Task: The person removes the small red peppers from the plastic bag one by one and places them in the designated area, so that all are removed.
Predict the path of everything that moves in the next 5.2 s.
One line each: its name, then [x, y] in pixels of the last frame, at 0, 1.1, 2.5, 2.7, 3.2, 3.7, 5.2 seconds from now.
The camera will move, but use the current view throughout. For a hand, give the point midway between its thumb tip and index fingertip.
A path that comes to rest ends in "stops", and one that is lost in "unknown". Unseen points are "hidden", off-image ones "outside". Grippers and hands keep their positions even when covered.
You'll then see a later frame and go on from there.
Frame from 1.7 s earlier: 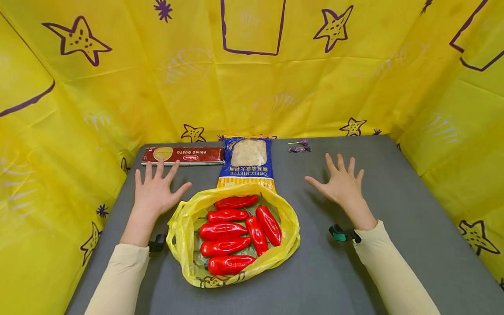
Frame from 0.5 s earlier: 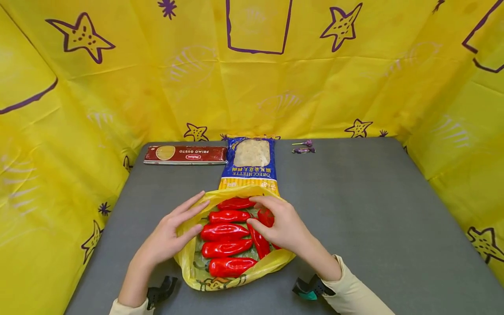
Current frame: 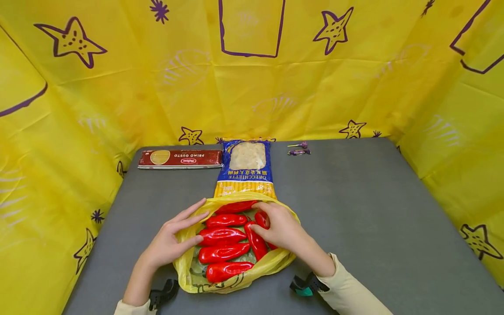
small red pepper: [263, 220] [265, 226] [265, 227] [263, 227] [259, 241] [256, 234] [297, 181]
left hand: [202, 228] [204, 235] [208, 236] stops
right hand: [249, 219] [257, 223] [255, 219] [253, 219] [245, 233] [242, 221] [295, 169]

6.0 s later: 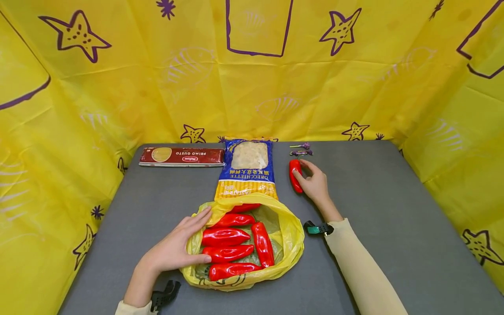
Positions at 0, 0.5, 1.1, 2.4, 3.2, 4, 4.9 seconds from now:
right hand: [295, 166] [300, 164] [274, 193] [253, 233] [250, 235] [249, 234] [250, 225]

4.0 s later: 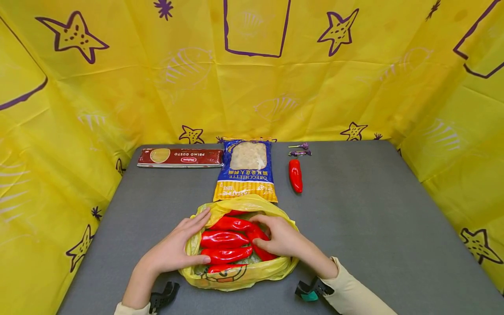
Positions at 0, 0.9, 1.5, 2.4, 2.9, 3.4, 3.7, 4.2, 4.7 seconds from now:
small red pepper: [261, 242] [263, 238] [264, 232] [307, 187] [315, 180] [320, 176] stops
right hand: [248, 234] [248, 226] [253, 216] [305, 172] [314, 165] [319, 163] stops

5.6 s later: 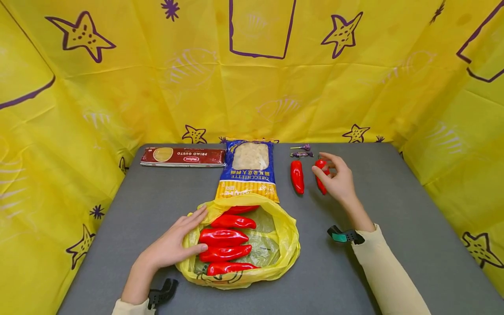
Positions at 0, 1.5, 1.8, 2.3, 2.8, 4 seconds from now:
left hand: [205, 230] [196, 250] stops
right hand: [315, 161] [237, 218] [229, 241] [224, 267] [222, 267] [222, 283]

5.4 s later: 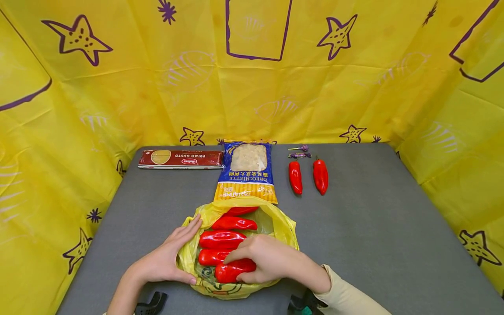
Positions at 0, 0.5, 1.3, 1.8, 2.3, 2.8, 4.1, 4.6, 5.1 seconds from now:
small red pepper: [235, 270] [242, 239] [269, 206] [283, 193] [310, 180] [334, 175] [340, 177] stops
right hand: [226, 275] [234, 243] [262, 199] [277, 185] [309, 169] [334, 164] [342, 166] stops

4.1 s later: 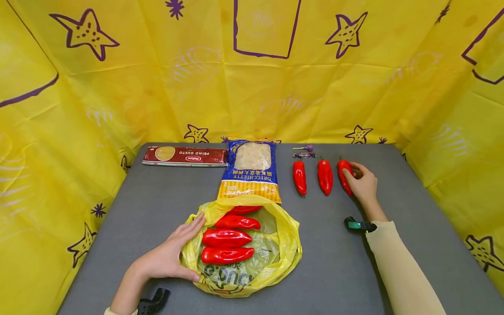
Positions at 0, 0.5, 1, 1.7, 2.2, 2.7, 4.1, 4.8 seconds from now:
right hand: [348, 167] [347, 167] [349, 166] [330, 157] [264, 189] [226, 236] [220, 271] [225, 262]

